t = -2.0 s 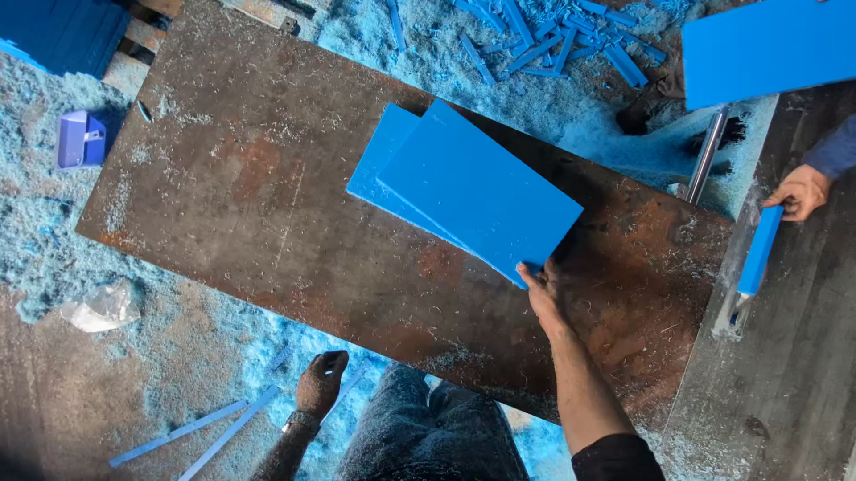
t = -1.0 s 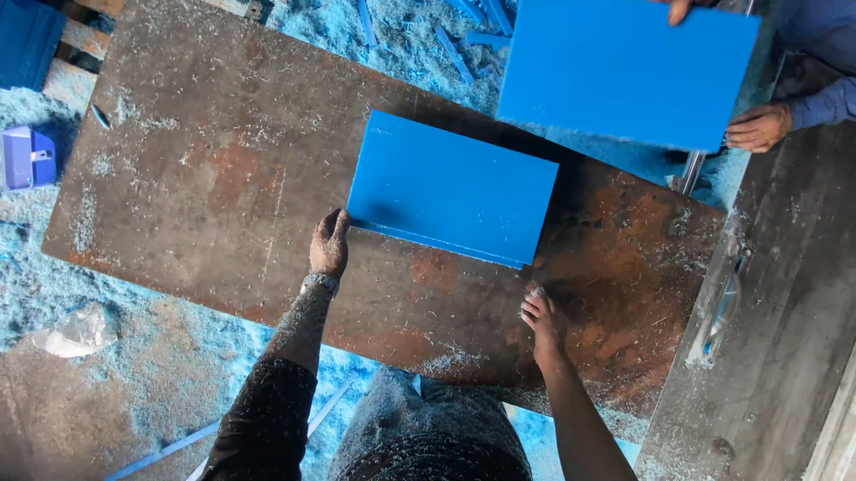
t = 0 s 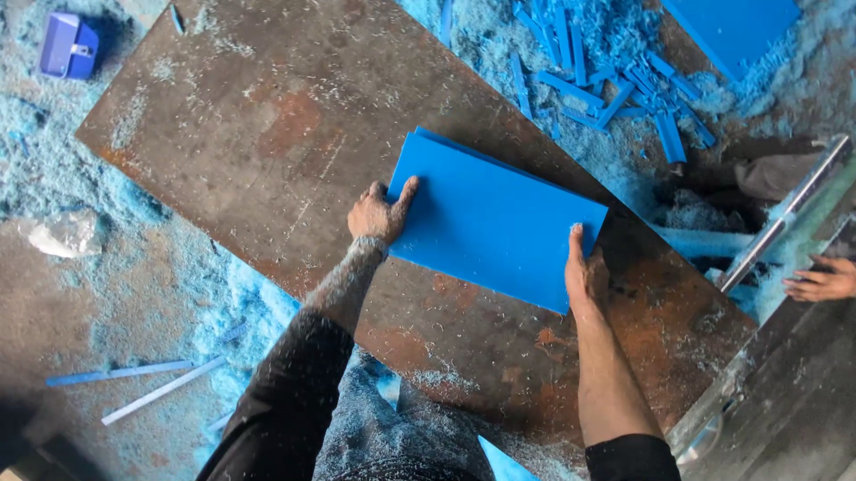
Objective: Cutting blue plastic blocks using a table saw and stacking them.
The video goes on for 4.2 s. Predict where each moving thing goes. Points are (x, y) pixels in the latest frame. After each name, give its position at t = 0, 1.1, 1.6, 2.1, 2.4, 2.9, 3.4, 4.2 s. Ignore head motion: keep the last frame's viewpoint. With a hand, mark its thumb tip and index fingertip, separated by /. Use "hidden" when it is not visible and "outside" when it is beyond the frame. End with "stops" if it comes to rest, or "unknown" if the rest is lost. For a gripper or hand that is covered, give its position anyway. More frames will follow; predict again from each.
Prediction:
stack of blue plastic blocks: (495, 222) (406, 342) (341, 441) outside outside outside outside outside
left hand: (417, 182)/(391, 198) (329, 392)/(345, 394) outside outside outside outside outside outside
right hand: (578, 227)/(585, 246) (456, 255)/(465, 250) (383, 308)/(357, 311) (185, 405)/(171, 407) (77, 467)/(68, 467) outside outside outside

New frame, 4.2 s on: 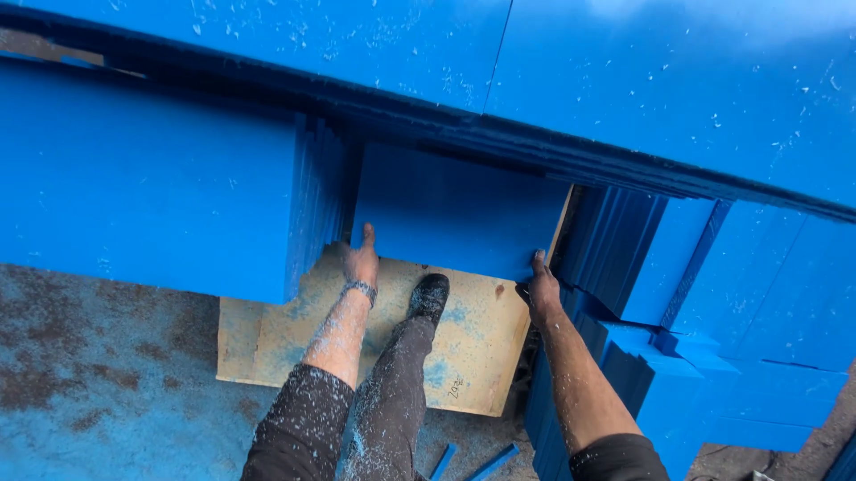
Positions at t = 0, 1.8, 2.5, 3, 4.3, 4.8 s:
left hand: (371, 223)/(353, 238) outside outside outside unknown
right hand: (542, 249)/(538, 261) outside outside outside outside outside

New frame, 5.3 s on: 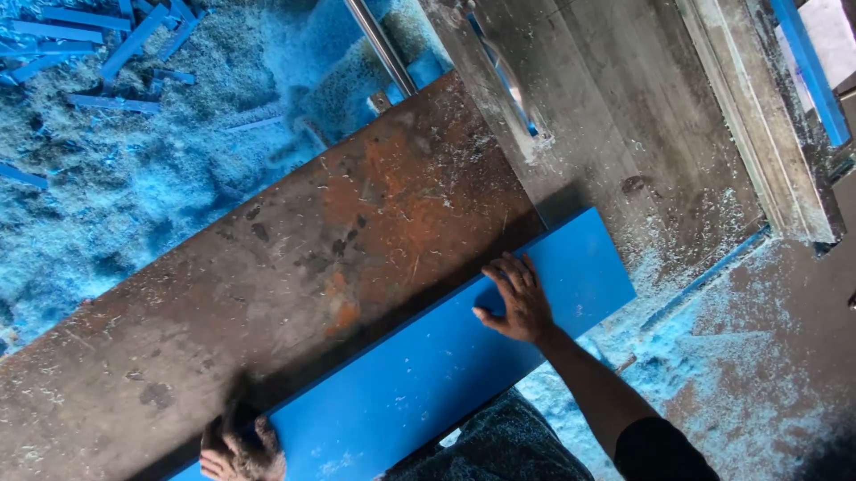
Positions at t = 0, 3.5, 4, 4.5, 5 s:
long blue plastic plank: (395, 378) (506, 246) (506, 242) (549, 221) (526, 229)
left hand: (262, 419)/(226, 417) (164, 393)/(146, 443) (470, 339)/(417, 287) (471, 314)/(436, 266) (468, 306)/(435, 260)
right hand: (473, 310)/(485, 269) (636, 181)/(630, 193) (640, 222)/(651, 164) (644, 196)/(660, 139) (650, 193)/(666, 136)

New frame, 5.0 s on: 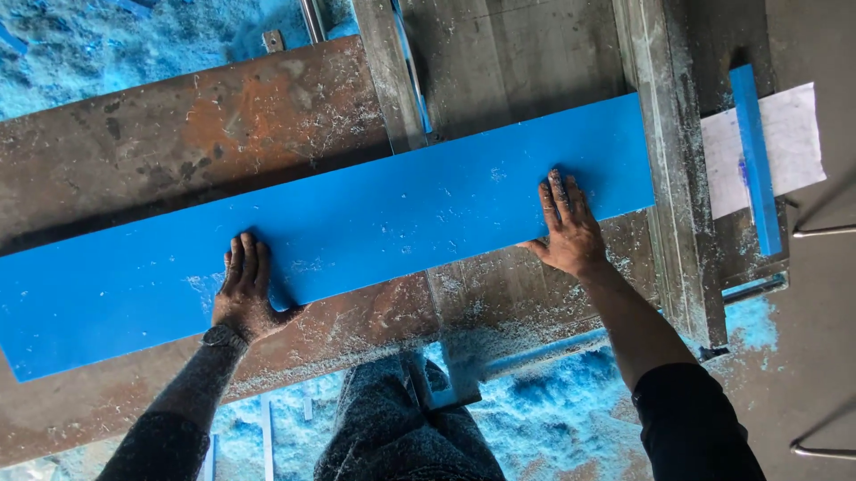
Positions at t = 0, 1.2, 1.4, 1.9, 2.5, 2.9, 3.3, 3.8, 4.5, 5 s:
long blue plastic plank: (334, 234) (340, 218) (339, 215) (334, 208) (340, 195) (341, 193) (337, 180) (344, 172) (343, 154) (334, 152)
left hand: (298, 299)/(262, 241) (294, 293)/(256, 228) (296, 289)/(256, 225) (291, 285)/(255, 218) (293, 274)/(255, 208) (294, 273)/(254, 205) (295, 258)/(251, 190) (288, 258)/(245, 187) (294, 234)/(242, 175) (291, 232)/(240, 166)
right hand: (520, 241)/(540, 186) (523, 231)/(539, 176) (524, 229)/(540, 173) (524, 223)/(543, 169) (525, 212)/(546, 154) (525, 207)/(546, 149) (523, 196)/(544, 137) (516, 190)/(539, 129) (518, 169)/(543, 107) (513, 161)/(541, 98)

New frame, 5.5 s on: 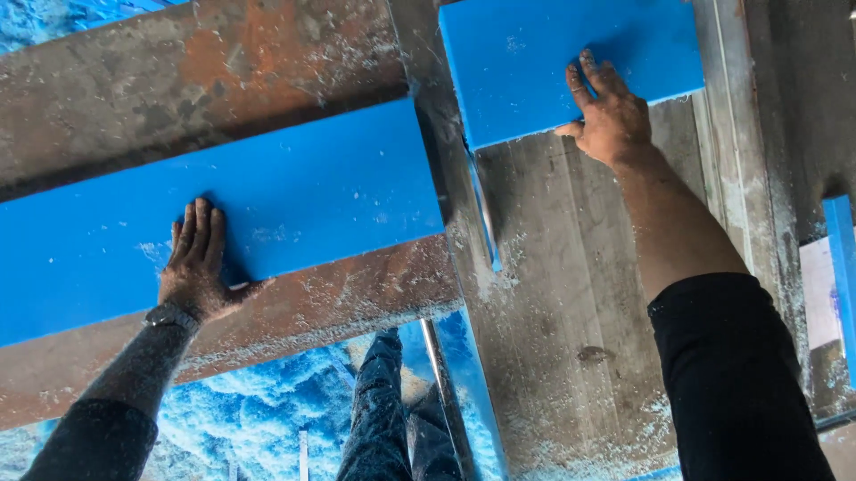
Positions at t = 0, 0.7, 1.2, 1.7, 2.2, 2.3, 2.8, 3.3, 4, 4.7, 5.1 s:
long blue plastic plank: (207, 224) (183, 284) (179, 349) (305, 330) (461, 232) (456, 235) (467, 224) (469, 220) (485, 216) (480, 211) (418, 227)
blue plastic block: (572, 64) hidden hidden hidden (90, 263) stops
left hand: (264, 276)/(216, 211) (262, 330)/(225, 279) (242, 309)/(210, 275) (364, 286)/(336, 255) (429, 252)/(394, 215) (357, 299)/(295, 278) (315, 323)/(261, 318) (309, 300)/(255, 295) (338, 300)/(264, 259) (367, 306)/(332, 243) (342, 321)/(290, 264)
right hand: (559, 127)/(570, 68) (496, 337)/(516, 317) (299, 366)/(284, 396) (424, 348)/(403, 382) (556, 269)/(535, 284) (570, 260)/(561, 284) (612, 223)/(634, 240) (615, 222)/(632, 231) (587, 251)/(634, 226) (582, 257)/(598, 193) (540, 260)/(569, 194)

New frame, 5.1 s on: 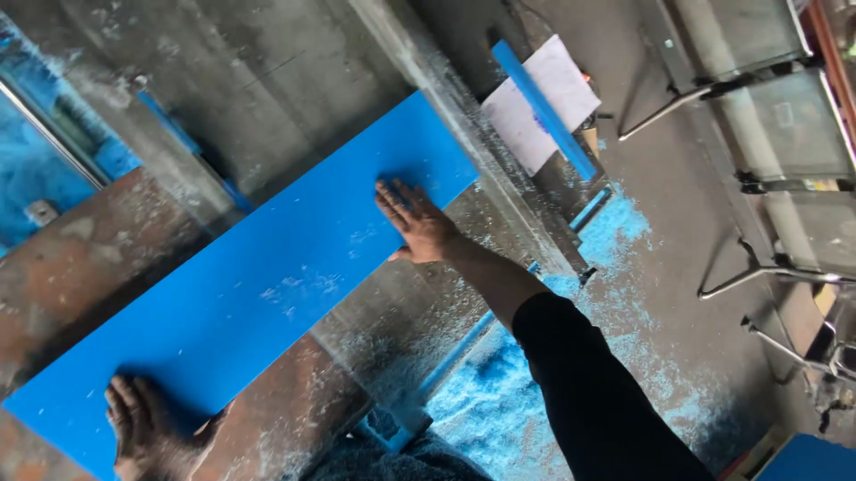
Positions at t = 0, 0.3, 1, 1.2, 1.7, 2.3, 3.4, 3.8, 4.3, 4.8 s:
long blue plastic plank: (254, 287) (262, 281) (308, 253) (306, 252) (299, 252) (266, 271) (275, 232) (280, 217) (275, 205) (172, 250)
left hand: (221, 403)/(138, 382) (223, 402)/(141, 370) (244, 381)/(170, 350) (244, 382)/(169, 351) (249, 379)/(168, 346) (235, 381)/(149, 357) (227, 356)/(141, 317) (227, 350)/(141, 307) (224, 334)/(139, 293) (211, 310)/(124, 273)
right hand: (387, 258)/(378, 197) (390, 261)/(384, 199) (415, 247)/(398, 194) (415, 242)/(396, 191) (412, 238)/(393, 184) (395, 240)/(385, 177) (395, 221)/(383, 162) (398, 214)/(382, 153) (392, 199)/(375, 141) (374, 165)/(358, 98)

